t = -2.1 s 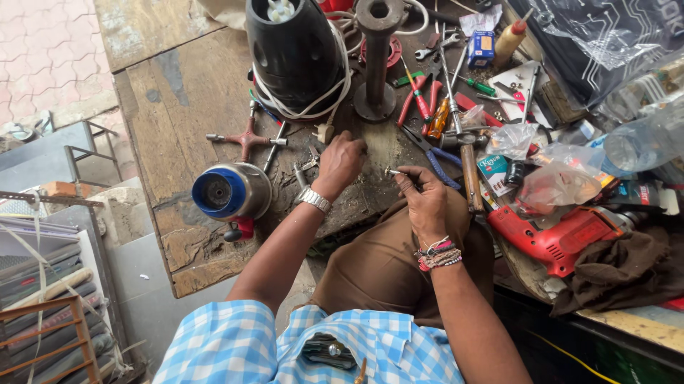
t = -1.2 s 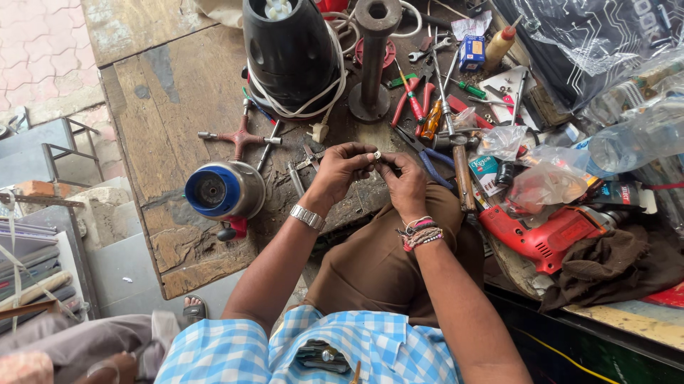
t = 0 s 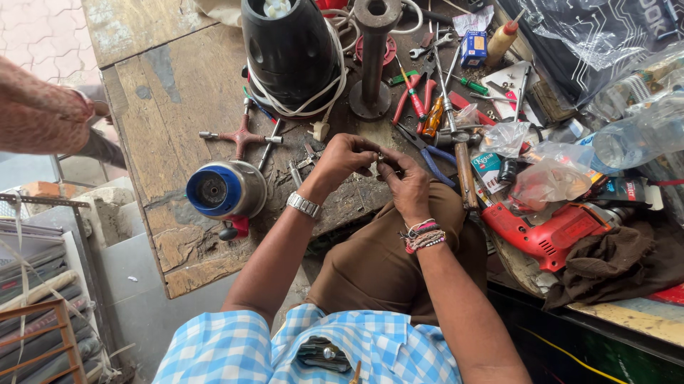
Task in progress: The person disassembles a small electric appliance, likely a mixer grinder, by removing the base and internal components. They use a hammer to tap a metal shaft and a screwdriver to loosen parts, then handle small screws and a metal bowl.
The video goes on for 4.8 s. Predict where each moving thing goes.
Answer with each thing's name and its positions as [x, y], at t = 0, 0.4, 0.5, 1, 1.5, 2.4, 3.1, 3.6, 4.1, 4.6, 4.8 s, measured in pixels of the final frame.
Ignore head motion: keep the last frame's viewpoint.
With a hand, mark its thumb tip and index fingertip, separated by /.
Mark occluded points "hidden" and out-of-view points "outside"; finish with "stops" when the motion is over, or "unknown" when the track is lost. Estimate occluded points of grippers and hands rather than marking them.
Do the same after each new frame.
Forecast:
short threaded metal shaft: [381, 159] [386, 155] [385, 156] [380, 159] [379, 161] [374, 166] [371, 170] [371, 169] [321, 176] [326, 167] [356, 163]
steel mixer blade: [311, 158] [311, 158] [311, 158] [311, 158] [311, 158] [311, 158] [311, 158] [311, 158] [311, 158] [360, 147] [373, 159]
small metal washer: [379, 158] [386, 152] [385, 152] [379, 158] [379, 161] [375, 166] [372, 170] [372, 169] hidden hidden hidden
left hand: [376, 154]/[380, 150] [384, 163]/[383, 150] [381, 160]/[381, 148] [374, 166]/[375, 155] [371, 171]/[373, 158] [365, 162]/[365, 170] [362, 155]/[364, 185] [366, 173]/[369, 164] [312, 183]/[317, 174] [320, 172]/[322, 162] [351, 168]/[352, 155]
right hand: [380, 165]/[382, 149] [391, 158]/[390, 150] [392, 157]/[389, 151] [384, 166]/[385, 157] [381, 170]/[382, 156] [378, 174]/[379, 162] [378, 177]/[378, 167] [377, 176]/[379, 164] [346, 166]/[345, 159] [367, 156]/[365, 148] [379, 161]/[378, 151]

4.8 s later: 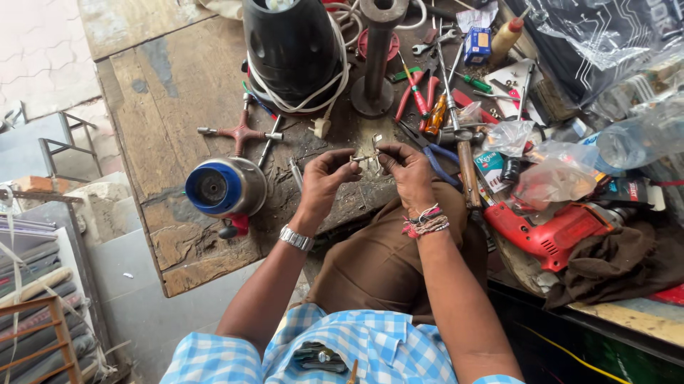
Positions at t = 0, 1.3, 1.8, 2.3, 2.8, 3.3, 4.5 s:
short threaded metal shaft: [358, 159] [340, 161] [340, 162] [337, 162] [333, 160] [332, 160] [337, 164]
small dark box of washers: [555, 99] [555, 99] [555, 99] [546, 91] [542, 93] [504, 84] [420, 159]
left hand: [353, 164]/[354, 150] [334, 166]/[336, 157] [333, 168]/[335, 157] [330, 169]/[331, 158] [325, 168]/[327, 157] [324, 168]/[327, 157] [330, 169]/[333, 157]
right hand: [380, 157]/[380, 146] [481, 92]/[486, 84] [553, 93]/[563, 93] [535, 113]/[569, 91] [532, 117]/[573, 90] [496, 118]/[532, 83] [427, 161]/[425, 155]

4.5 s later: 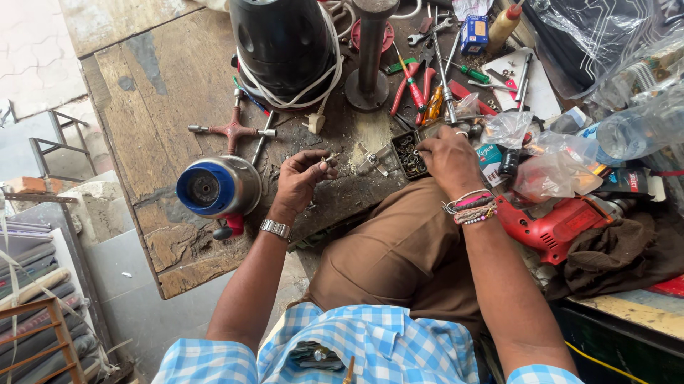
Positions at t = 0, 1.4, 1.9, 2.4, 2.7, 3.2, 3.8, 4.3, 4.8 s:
short threaded metal shaft: [329, 159] [361, 159] [365, 167] [370, 173] [363, 167] [351, 166] [363, 161] [368, 161] [350, 159]
left hand: [322, 164]/[324, 153] [353, 166]/[357, 154] [356, 172]/[362, 161] [362, 176]/[369, 166] [353, 172]/[359, 161] [341, 171]/[346, 163] [354, 165]/[360, 157] [359, 165]/[367, 158] [339, 160]/[348, 155]
right hand: [421, 153]/[420, 147] [377, 156]/[377, 148] [379, 169]/[376, 156] [384, 174]/[379, 161] [422, 155]/[420, 143] [407, 152]/[408, 147] [402, 141]/[399, 139] [380, 161]/[376, 151] [379, 164]/[378, 152]

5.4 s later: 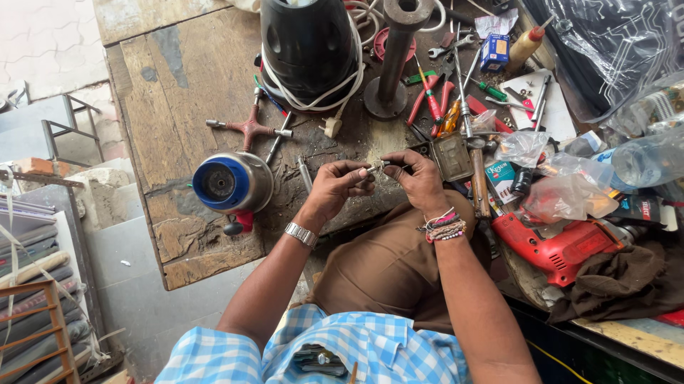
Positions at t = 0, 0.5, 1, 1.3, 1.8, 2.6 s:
left hand: [362, 171]/[366, 167] [365, 169]/[369, 162] [366, 158]/[370, 159] [368, 147]/[380, 159] [370, 147]/[383, 150] [371, 152]/[373, 161]

